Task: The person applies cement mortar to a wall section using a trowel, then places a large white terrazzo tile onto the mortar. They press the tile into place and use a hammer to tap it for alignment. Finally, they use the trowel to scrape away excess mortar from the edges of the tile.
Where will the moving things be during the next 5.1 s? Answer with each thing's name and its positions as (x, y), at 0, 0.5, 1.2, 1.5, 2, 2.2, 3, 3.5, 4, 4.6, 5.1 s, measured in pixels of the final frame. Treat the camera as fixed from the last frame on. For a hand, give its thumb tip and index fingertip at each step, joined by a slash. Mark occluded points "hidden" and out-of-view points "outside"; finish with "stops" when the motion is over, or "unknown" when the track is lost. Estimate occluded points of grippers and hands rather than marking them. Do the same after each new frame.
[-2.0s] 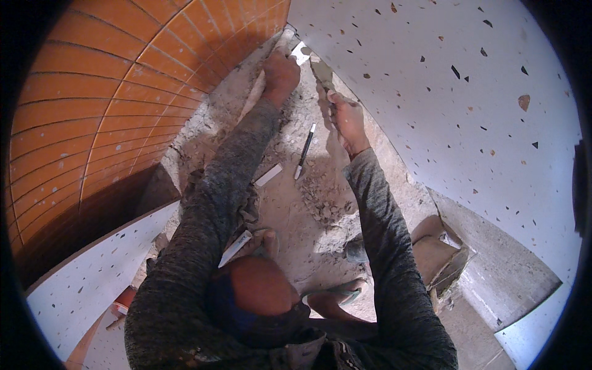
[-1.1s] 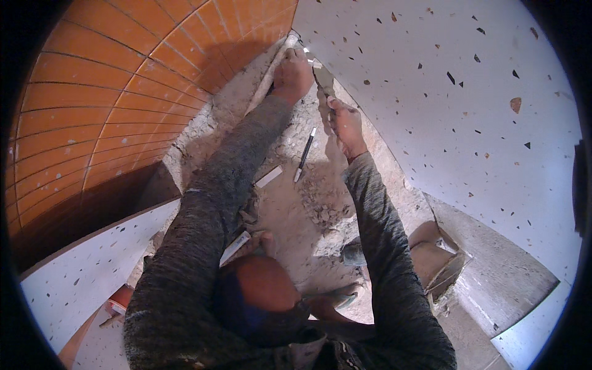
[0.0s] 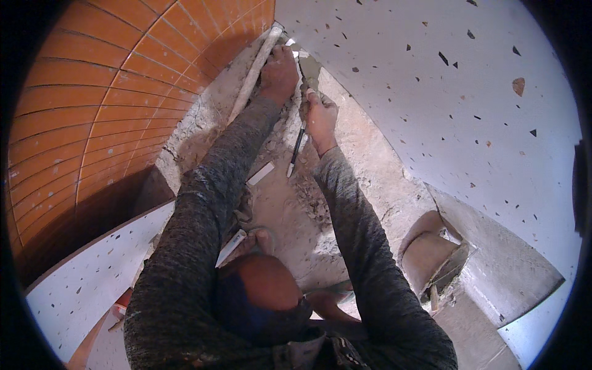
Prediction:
small terracotta tile shards: hidden hidden hidden hidden hidden (325, 127) (406, 231) (399, 223) (383, 205) (372, 207) (378, 212)
left hand: (290, 63)/(283, 49) (292, 64)/(286, 48) (290, 63)/(286, 53) (287, 62)/(281, 52) (285, 60)/(279, 51) (287, 64)/(279, 54) (459, 110)/(458, 87) (387, 104)/(372, 87) (286, 120)/(278, 111) (271, 71)/(274, 63) (278, 61)/(281, 59)
right hand: (310, 91)/(307, 99) (323, 84)/(316, 91) (308, 95)/(304, 101) (308, 102)/(304, 107) (310, 108)/(308, 111) (322, 126)/(323, 125) (400, 235)/(405, 226) (393, 227)/(394, 218) (379, 208)/(383, 199) (367, 208)/(372, 193) (373, 212)/(378, 202)

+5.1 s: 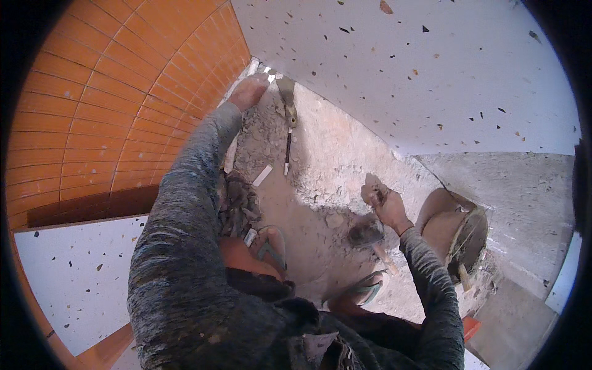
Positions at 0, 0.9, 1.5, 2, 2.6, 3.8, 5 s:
small terracotta tile shards: (377, 195) (364, 180) (311, 126) hidden hidden hidden hidden
right hand: (372, 195)/(376, 186) (356, 182)/(356, 174) (303, 128)/(309, 120) (284, 111)/(295, 105) (289, 101)/(291, 107) (288, 106)/(293, 107) (390, 225)/(393, 218)

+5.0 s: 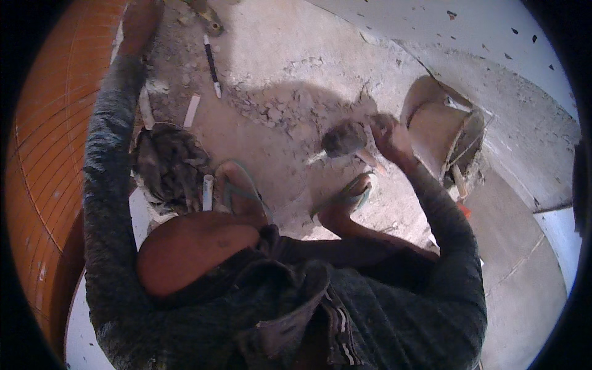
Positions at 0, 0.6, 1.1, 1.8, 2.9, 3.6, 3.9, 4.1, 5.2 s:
rubber mallet with wooden handle: (355, 146) (338, 120) (183, 40) (185, 36) (223, 79) (232, 79) stops
left hand: (156, 0)/outside outside outside outside outside outside outside outside outside
right hand: (371, 126)/(374, 117) (346, 137)/(349, 122) (184, 41)/(197, 27) (185, 29)/(202, 19) (198, 48)/(200, 28) (168, 2)/outside (170, 1)/outside outside (334, 59)/(335, 57)

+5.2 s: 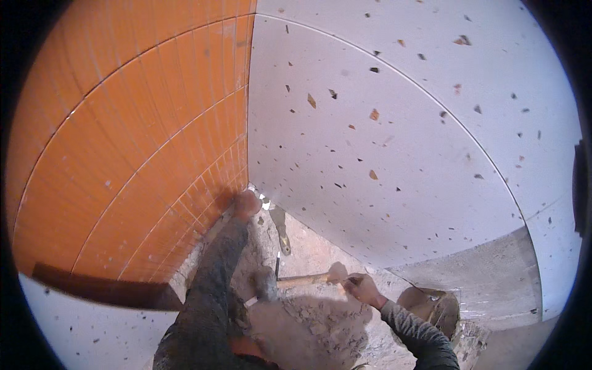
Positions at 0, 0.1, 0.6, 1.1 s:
small terracotta tile shards: (345, 286) (355, 295) (375, 293) (377, 295)
left hand: (258, 200)/(252, 195) (258, 203)/(253, 197) (344, 213)/(335, 208) (330, 271)/(326, 263)
right hand: (345, 282)/(346, 282) (356, 293)/(357, 292) (379, 293)/(379, 296) (379, 299)/(378, 300)

